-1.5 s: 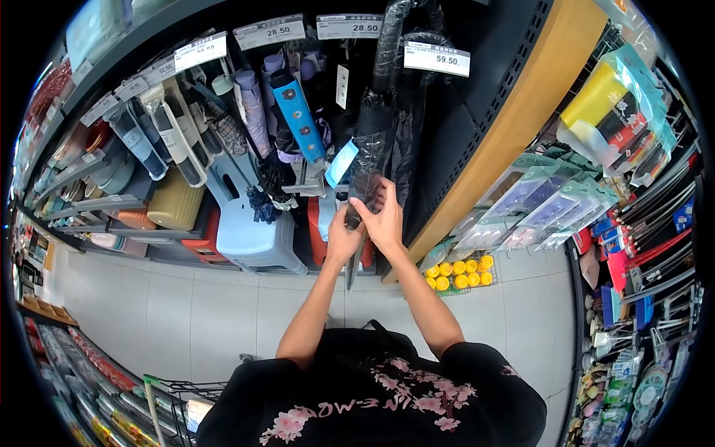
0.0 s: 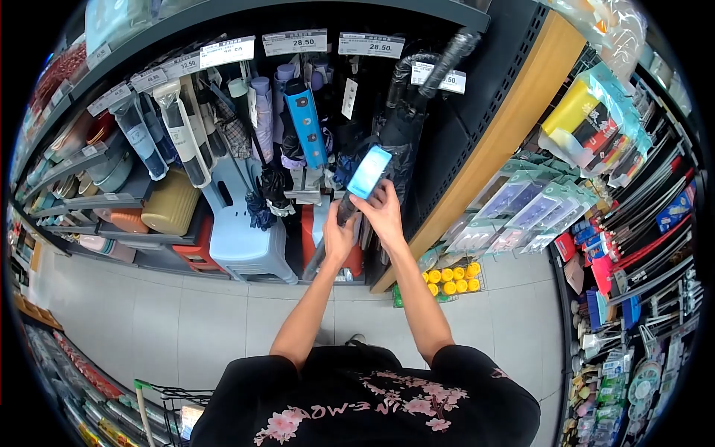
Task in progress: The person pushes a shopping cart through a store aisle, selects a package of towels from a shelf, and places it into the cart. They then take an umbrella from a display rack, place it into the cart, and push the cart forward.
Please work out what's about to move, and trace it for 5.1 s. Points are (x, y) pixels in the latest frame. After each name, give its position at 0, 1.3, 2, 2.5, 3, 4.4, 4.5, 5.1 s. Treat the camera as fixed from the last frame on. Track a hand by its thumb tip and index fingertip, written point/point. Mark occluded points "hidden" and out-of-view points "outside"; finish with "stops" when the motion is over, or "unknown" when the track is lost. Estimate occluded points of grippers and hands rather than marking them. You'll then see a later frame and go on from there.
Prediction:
long black umbrella in plastic wrap: (377, 170) (321, 289) (270, 430) outside outside outside outside outside
left hand: (358, 216)/(350, 206) (287, 291)/(291, 265) (262, 376)/(276, 381) (256, 417)/(265, 435) (287, 405)/(290, 415) outside outside outside
right hand: (356, 198)/(374, 179) (302, 285)/(327, 280) outside outside outside outside outside outside

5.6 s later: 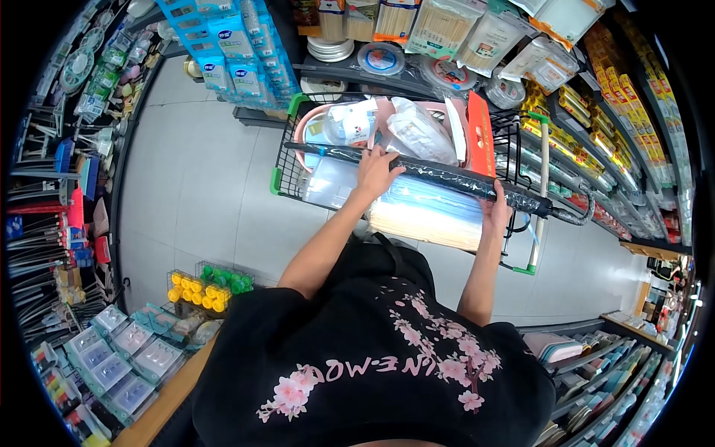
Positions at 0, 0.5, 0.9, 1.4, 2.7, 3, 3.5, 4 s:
long black umbrella in plastic wrap: (436, 174) (430, 174) (428, 171) (413, 165) (420, 169) (425, 178) stops
left hand: (405, 171)/(399, 156) (398, 164)/(392, 152) (395, 161)/(388, 145) (390, 168)/(386, 149) (398, 172)/(393, 154) (399, 195)/(399, 183) (452, 239)/(459, 196) (524, 282)/(533, 246)
right hand: (499, 182)/(497, 182) (488, 181)/(487, 184) (493, 188)/(484, 197) (482, 186)/(479, 200) (452, 199)/(465, 185) (438, 224)/(453, 213) (455, 236)/(471, 202) (527, 278)/(537, 246)

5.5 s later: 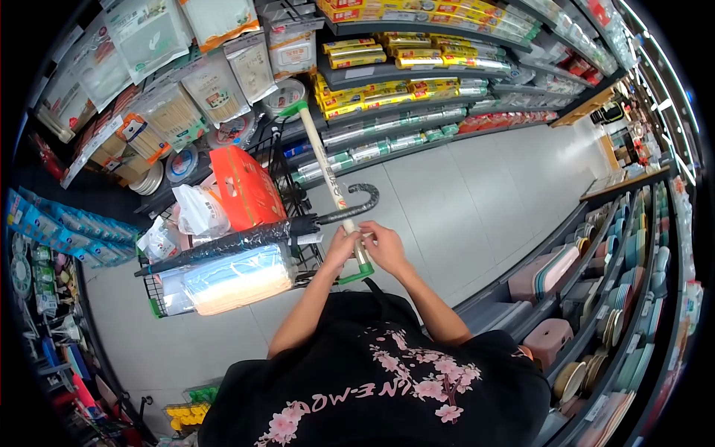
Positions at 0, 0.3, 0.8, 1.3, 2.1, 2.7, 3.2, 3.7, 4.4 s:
left hand: (360, 234)/(359, 229) (361, 220)/(365, 220) (357, 221)/(357, 232) (362, 247)/(365, 261) (390, 288)/(384, 291) (413, 286)/(404, 289) (430, 270)/(422, 277) (447, 256)/(441, 266) (467, 252)/(461, 261)
right hand: (368, 238)/(362, 228) (358, 197)/(350, 190) (342, 203)/(338, 198) (354, 222)/(350, 218) (374, 261)/(377, 254) (393, 258)/(396, 252) (420, 247)/(418, 241) (444, 239)/(439, 232) (457, 221)/(454, 215)

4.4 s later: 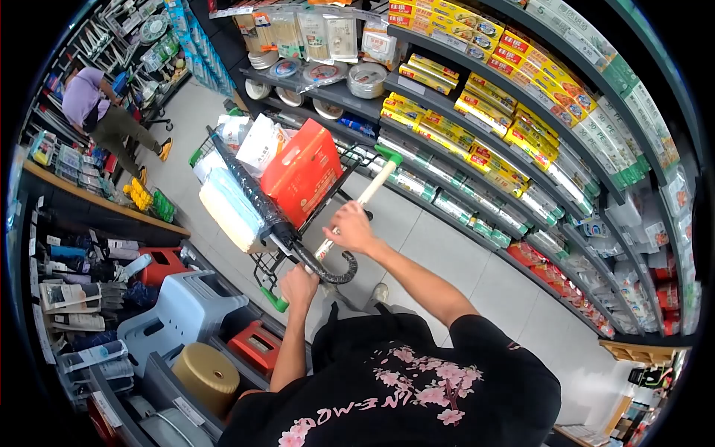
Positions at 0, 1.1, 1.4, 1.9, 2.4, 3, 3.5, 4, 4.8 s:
left hand: (317, 269)/(308, 270) (320, 305)/(313, 303) (318, 320)/(315, 318) (316, 346)/(315, 342) (315, 362)/(312, 357) (330, 382)/(331, 375) (338, 398)/(335, 391) (320, 394)/(314, 387) (308, 384)/(310, 380)
right hand: (327, 230)/(339, 229) (340, 254)/(353, 260) (345, 269)/(353, 274) (350, 301)/(357, 307) (351, 327)/(357, 335) (372, 357)/(376, 363) (382, 378)/(382, 382) (366, 391)/(378, 394) (350, 402)/(364, 402)

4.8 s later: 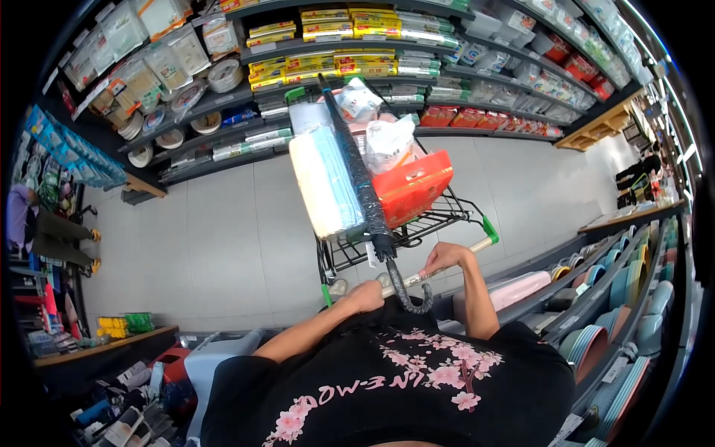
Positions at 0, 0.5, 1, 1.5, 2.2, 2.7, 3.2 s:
left hand: (379, 300)/(377, 299) (380, 276)/(378, 274) (380, 253)/(379, 251) (366, 229)/(365, 229) (374, 188)/(374, 187) (399, 164)/(398, 163) (408, 139)/(407, 139)
right hand: (425, 276)/(434, 272) (427, 262)/(436, 262) (431, 247)/(439, 249) (386, 239)/(390, 227) (396, 199)/(402, 200) (416, 174)/(421, 177) (421, 149)/(428, 155)

